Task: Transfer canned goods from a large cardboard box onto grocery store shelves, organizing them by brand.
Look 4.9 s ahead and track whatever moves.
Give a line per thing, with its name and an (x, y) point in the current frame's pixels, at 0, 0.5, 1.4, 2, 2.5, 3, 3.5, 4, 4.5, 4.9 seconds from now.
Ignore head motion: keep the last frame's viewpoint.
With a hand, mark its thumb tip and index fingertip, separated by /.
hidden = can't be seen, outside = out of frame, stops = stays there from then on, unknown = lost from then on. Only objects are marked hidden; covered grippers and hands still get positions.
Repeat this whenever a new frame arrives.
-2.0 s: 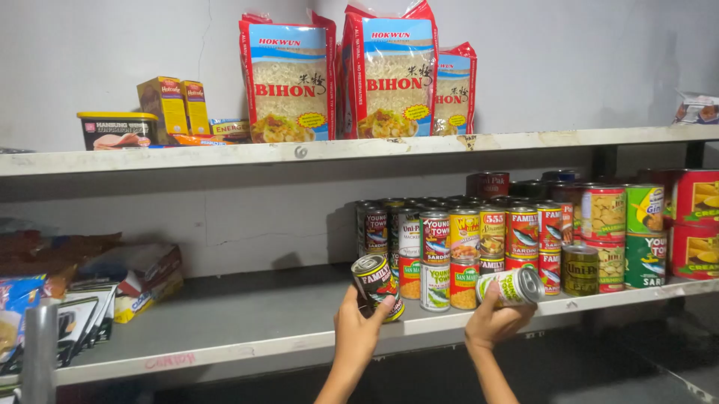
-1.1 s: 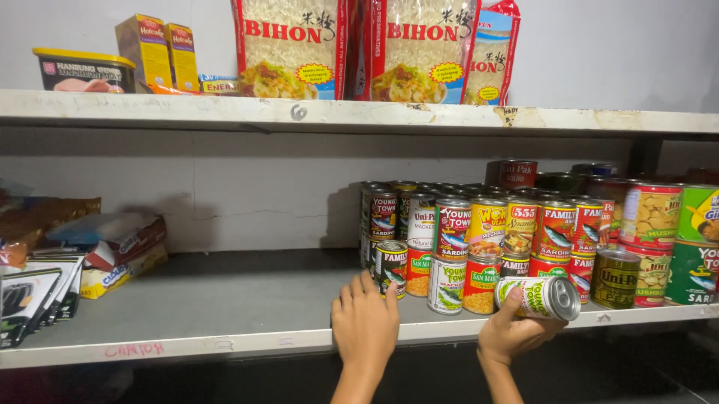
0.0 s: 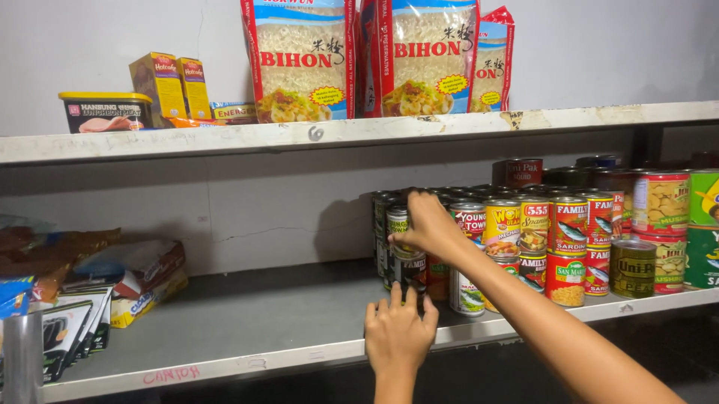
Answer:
white Young's Town mackerel can: (402, 230) (406, 234) (410, 232) (424, 240) stops
left hand: (426, 300)/(409, 296) (425, 303)/(412, 285) (427, 305)/(410, 289) outside outside outside outside outside outside outside
right hand: (390, 238)/(412, 207) (397, 244)/(418, 223) (410, 245)/(408, 202) outside outside outside outside outside outside outside

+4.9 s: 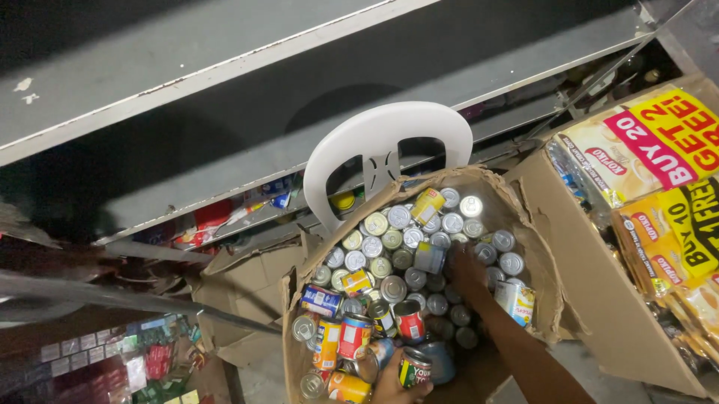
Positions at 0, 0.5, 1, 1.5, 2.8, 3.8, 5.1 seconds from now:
green Young's Town sardines can: (415, 369) (402, 368) (400, 354) (379, 301) hidden hidden hidden
green Young's Town sardines can: hidden (456, 276) (475, 282) (469, 255) outside outside hidden
left hand: (431, 387)/(422, 351) (414, 381)/(404, 347) (407, 352)/(404, 328) (369, 303)/(385, 279) unknown
right hand: (446, 264)/(454, 245) (450, 291)/(462, 262) (512, 256)/(461, 248) (492, 246)/(460, 237) outside unknown

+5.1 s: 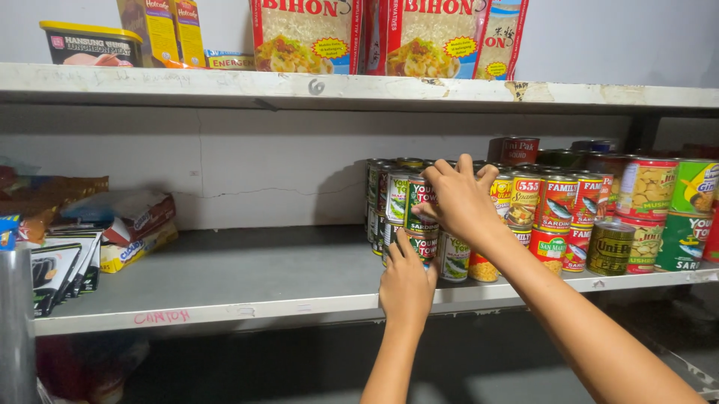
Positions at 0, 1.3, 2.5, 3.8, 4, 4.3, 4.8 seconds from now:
green Young's Town sardines can: (421, 245) (420, 259) hidden hidden hidden hidden hidden
left hand: (436, 262)/(397, 231) (425, 297)/(404, 263) outside outside outside outside outside
right hand: (413, 210)/(428, 180) (425, 319)/(441, 278) outside outside outside outside outside

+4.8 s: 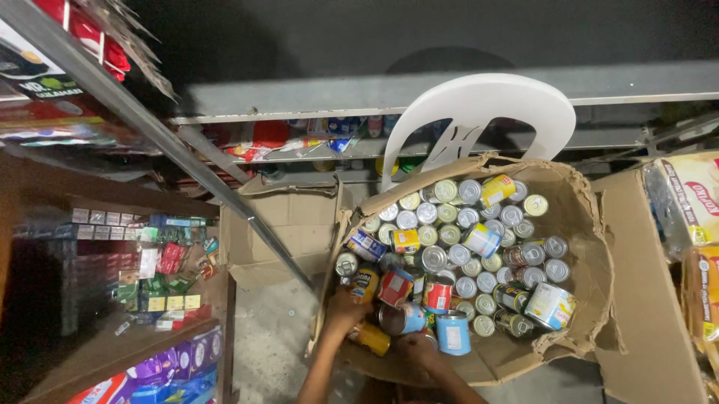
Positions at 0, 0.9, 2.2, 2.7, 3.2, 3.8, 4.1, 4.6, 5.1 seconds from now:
yellow-orange Argentina can: (363, 285) (394, 318) (426, 344) (423, 317) (413, 319) (404, 267) (379, 242) (402, 183) (443, 90)
red Young's Town sardines can: hidden hidden (504, 338) (491, 345) (486, 346) (482, 304) (501, 265) (656, 184) (573, 70)
left hand: (370, 306)/(353, 290) (410, 342)/(390, 304) (441, 361)/(439, 316) (425, 308)/(430, 298) (424, 317)/(411, 276) (400, 264)/(415, 255) (410, 224)/(426, 214) (410, 209)/(406, 160) (481, 134)/(431, 22)
right hand: (400, 342)/(399, 345) (452, 261)/(444, 232) (545, 315)/(501, 293) (504, 329)/(481, 316) (484, 338)/(487, 297) (481, 296)/(492, 263) (522, 246)/(503, 217) (636, 189)/(611, 107) (632, 39)/(533, 39)

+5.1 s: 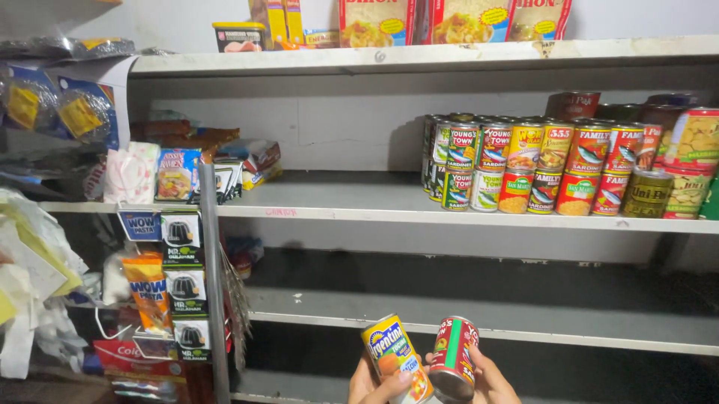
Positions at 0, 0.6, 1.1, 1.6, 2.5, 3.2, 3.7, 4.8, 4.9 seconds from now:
yellow-orange Argentina can: (397, 360) (327, 186) (318, 170) (315, 159) (322, 165) (325, 167) (324, 164) (380, 142) (388, 147)
red Young's Town sardines can: (453, 358) (403, 200) (381, 191) (384, 186) (385, 173) (389, 175) stops
left hand: (406, 374)/(392, 335) (360, 202)/(348, 198) (357, 195)/(336, 180) (357, 187)/(335, 178) (359, 199)/(335, 180) (360, 200)/(337, 182) (361, 196)/(337, 180) (396, 154)/(385, 152) (400, 157)/(387, 153)
right hand: (474, 348)/(444, 346) (391, 209)/(416, 188) (383, 203)/(386, 171) (390, 185)/(387, 177) (387, 176)/(389, 175) (387, 181)/(390, 177) (369, 181)/(377, 186) (381, 213)/(387, 219) (382, 214)/(388, 219)

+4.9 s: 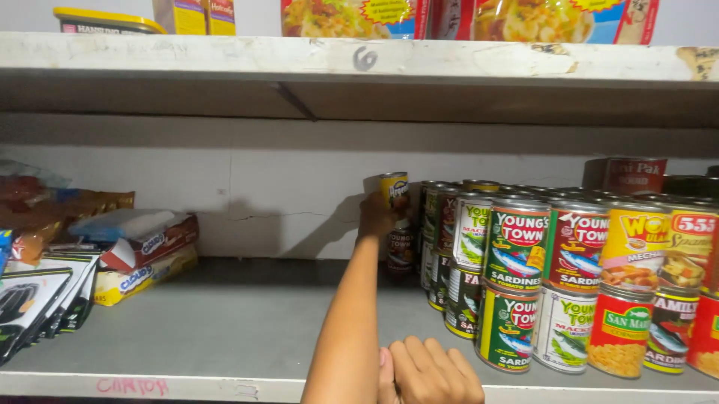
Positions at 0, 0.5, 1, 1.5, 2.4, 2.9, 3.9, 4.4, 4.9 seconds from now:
left hand: (407, 207)/(388, 201) (409, 208)/(401, 205) (401, 212)/(406, 211) (389, 216)/(364, 203) outside/(337, 396) outside outside outside outside
right hand: (390, 351)/(402, 362) (384, 350)/(400, 368) (384, 351)/(400, 368) (384, 345)/(399, 366) outside outside outside outside outside

